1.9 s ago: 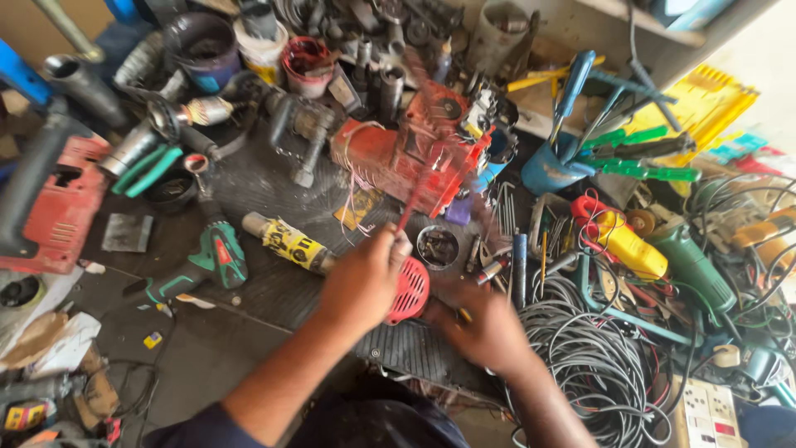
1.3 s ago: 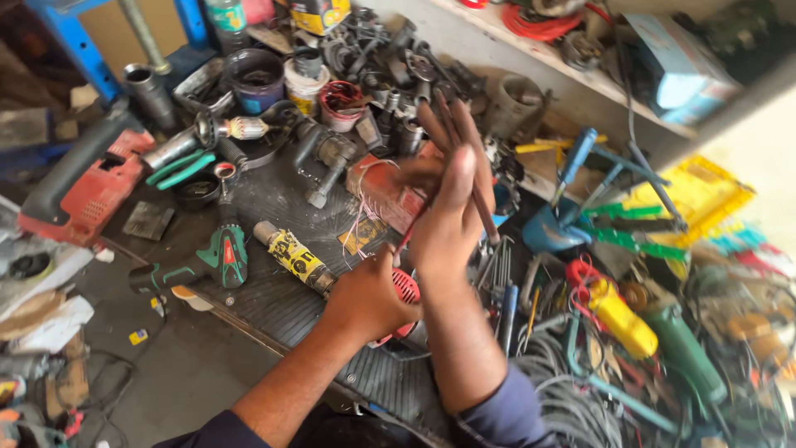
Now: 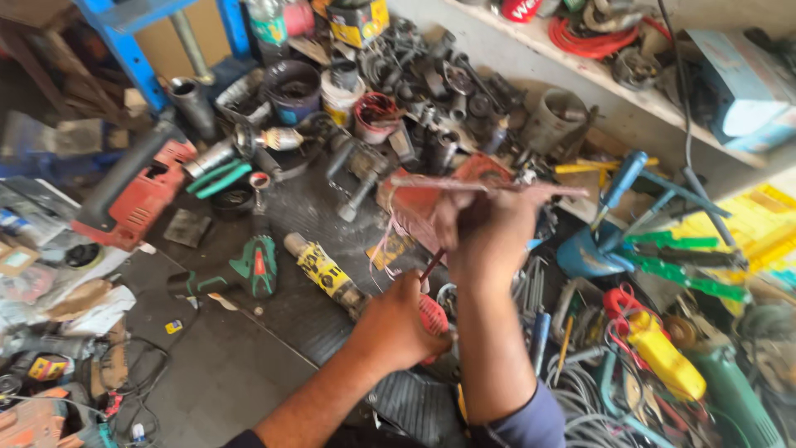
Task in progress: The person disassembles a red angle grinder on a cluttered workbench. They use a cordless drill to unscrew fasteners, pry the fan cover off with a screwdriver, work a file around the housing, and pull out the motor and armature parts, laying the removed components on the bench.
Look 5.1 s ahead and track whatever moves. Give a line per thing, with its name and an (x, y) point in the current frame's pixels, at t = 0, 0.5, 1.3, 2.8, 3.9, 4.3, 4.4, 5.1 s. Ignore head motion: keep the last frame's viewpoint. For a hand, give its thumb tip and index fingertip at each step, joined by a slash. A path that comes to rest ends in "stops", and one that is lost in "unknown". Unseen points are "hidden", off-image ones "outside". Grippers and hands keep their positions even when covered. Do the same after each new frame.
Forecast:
red T-handle socket wrench: (458, 224) (462, 221) (481, 217) (463, 207) hidden hidden (457, 211) (457, 209)
left hand: (451, 338)/(416, 271) (453, 342)/(413, 275) (443, 290)/(432, 232) (480, 215)/(466, 168) (540, 300)/(491, 235) (560, 264)/(480, 202) (526, 223)/(444, 175) (512, 204)/(417, 175)
right hand: (542, 178)/(476, 197) (528, 191)/(474, 203) (513, 161)/(485, 207) (475, 225)/(460, 220) (458, 219)/(435, 219) (445, 224)/(429, 227) (440, 227)/(424, 232) (441, 225)/(426, 236)

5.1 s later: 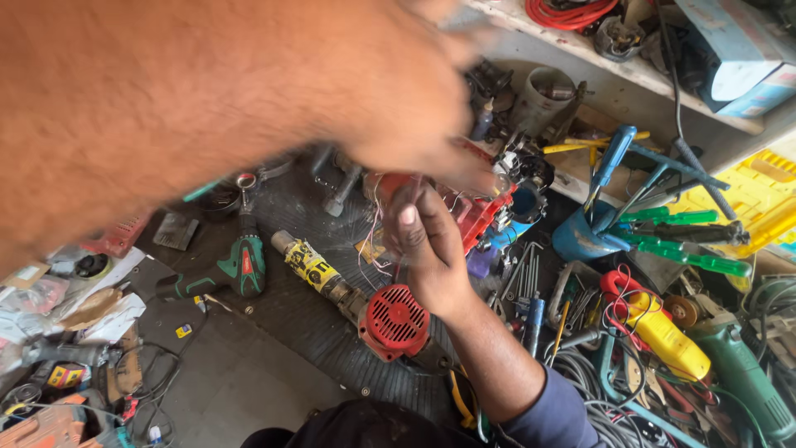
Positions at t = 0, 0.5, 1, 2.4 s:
red T-handle socket wrench: (420, 193) (435, 188) (445, 210) (456, 218)
left hand: (465, 182)/(371, 160) (529, 162)/(433, 146) (350, 251)/(355, 220) (385, 307)/(401, 298)
right hand: (411, 211)/(398, 224) (414, 208)/(402, 213) (408, 237)/(420, 217) (407, 254)/(406, 233)

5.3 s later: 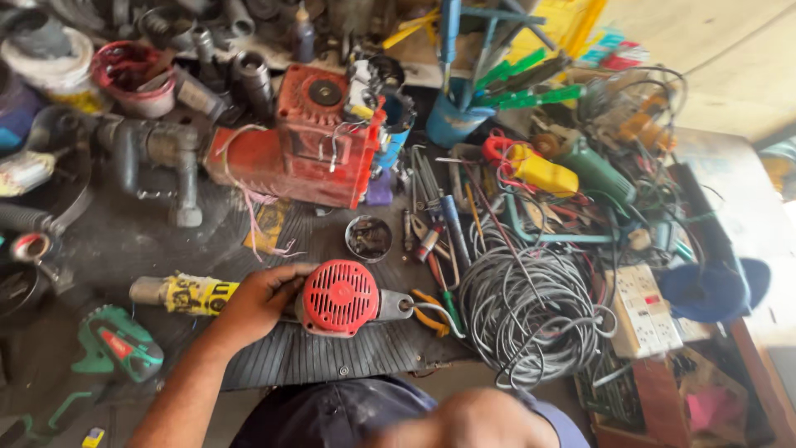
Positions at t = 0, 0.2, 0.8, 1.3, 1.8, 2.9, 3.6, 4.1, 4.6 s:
red motor housing with black handle: (341, 296) (340, 297) (336, 310) (334, 322) (335, 318) (339, 305) (312, 305) (419, 312) (432, 325)
metal gearbox and tube with yellow label: (218, 296) (218, 295) (210, 297) (208, 300) (215, 298) (208, 297) (224, 295) (225, 294) (189, 282)
left hand: (299, 282)/(315, 268) (300, 284)/(312, 268) (294, 292)/(308, 275) (290, 299)/(299, 285) (301, 301)/(315, 288) (306, 345)/(302, 276) (326, 347)/(310, 273) (302, 326)/(296, 277) (263, 314)/(253, 268)

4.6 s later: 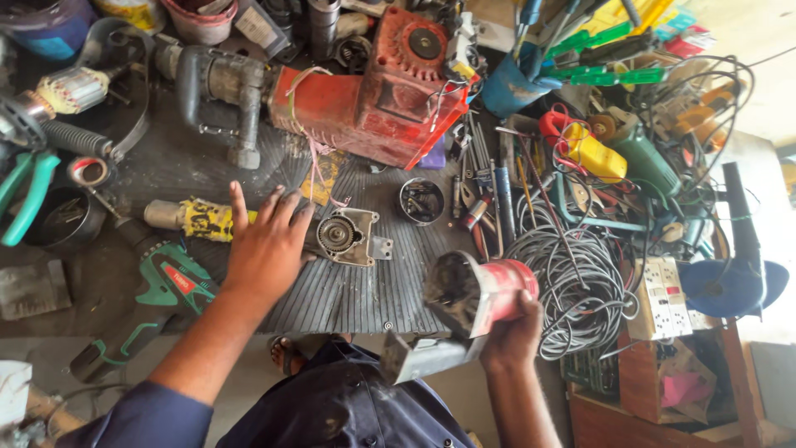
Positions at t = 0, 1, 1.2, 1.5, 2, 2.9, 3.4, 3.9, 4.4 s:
red motor housing with black handle: (483, 292) (420, 290) (421, 288) (413, 281) (431, 285) stops
metal gearbox and tube with yellow label: (243, 224) (258, 228) (257, 228) (252, 219) (265, 215) stops
armature with metal bearing plate: (445, 289) (394, 284) (393, 283) (379, 278) stops
green screwdriver with steel shaft: (488, 266) (488, 266) (488, 266) (488, 266) (488, 266) (471, 306) (400, 329) (450, 277) (489, 252)
left hand: (316, 264)/(311, 218) (316, 282)/(299, 259) (307, 267)/(302, 220) (303, 247)/(294, 204) (272, 304)/(289, 272) (353, 349)/(366, 332) (411, 328)/(416, 330) (461, 269)/(453, 254) (475, 244)/(448, 202)
right hand: (526, 295)/(505, 268) (416, 324)/(432, 269) (410, 320)/(428, 269) (397, 312)/(413, 264) (479, 295)/(497, 276) (481, 337)/(486, 329) (421, 361)/(414, 351) (533, 216)/(550, 221) (533, 266)/(529, 278)

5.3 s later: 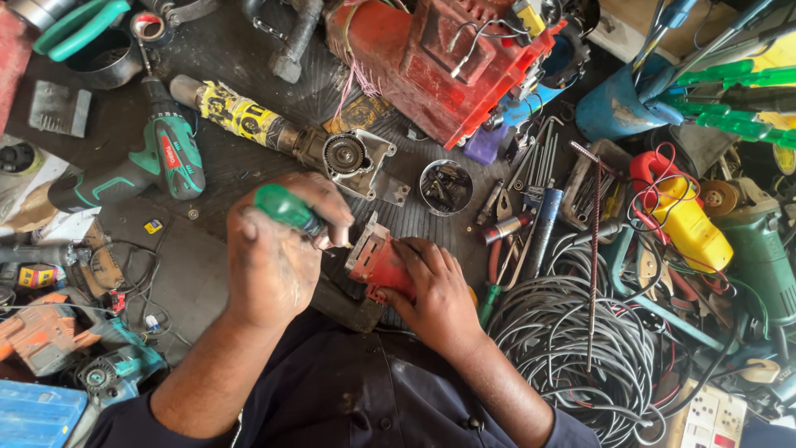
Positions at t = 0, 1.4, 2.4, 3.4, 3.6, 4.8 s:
red motor housing with black handle: (388, 266) (396, 270) (400, 273) (454, 309) (454, 310) (463, 269)
armature with metal bearing plate: (363, 244) (369, 231) (340, 223) (379, 234) (378, 234) (356, 242)
green screwdriver with yellow shaft: (311, 227) (341, 271) (322, 260) (355, 295) (355, 294) (237, 192)
left hand: (233, 234)/(326, 222) (357, 284)/(352, 297) (341, 376)/(324, 352) (395, 417)/(393, 407) (399, 422)/(393, 409) (249, 277)/(284, 254)
right hand: (386, 296)/(399, 241) (398, 309)/(411, 240) (406, 309)/(418, 236) (455, 345)/(475, 267) (459, 347)/(478, 267) (434, 341)/(428, 332)

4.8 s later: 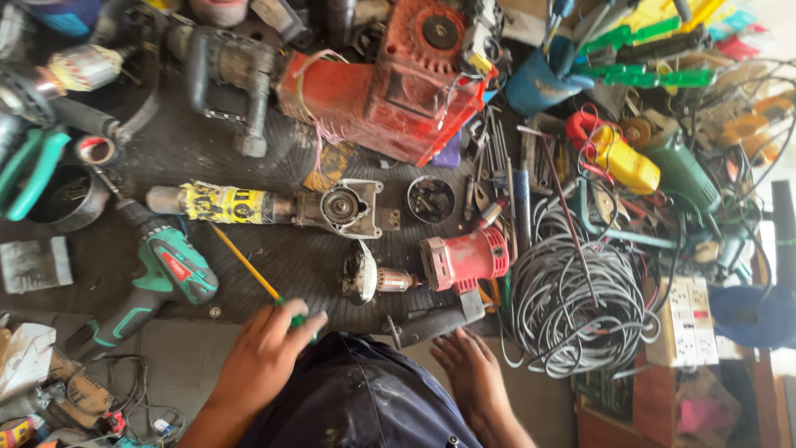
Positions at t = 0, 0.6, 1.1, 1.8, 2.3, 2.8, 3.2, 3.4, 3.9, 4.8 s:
red motor housing with black handle: (465, 260) (467, 265) (477, 286) (454, 285) (459, 303) (432, 321) (439, 307) (461, 301) (435, 294) (440, 300)
armature with metal bearing plate: (379, 277) (382, 283) (330, 266) stops
left hand: (299, 346)/(323, 314) (346, 306)/(377, 264) (307, 303)/(309, 258) (300, 341)/(290, 305) (302, 322)/(291, 303) (302, 322)/(290, 298) (295, 338)/(290, 314) (310, 364)/(310, 347) (336, 406)/(339, 390) (336, 417)/(339, 404)
right hand: (466, 331)/(456, 325) (469, 316)/(450, 309) (493, 335)/(471, 336) (474, 336)/(450, 335) (471, 365)/(477, 342) (419, 361)/(427, 356) (436, 361)/(436, 354) (472, 361)/(466, 352) (435, 350)/(440, 345) (440, 360)/(440, 357)

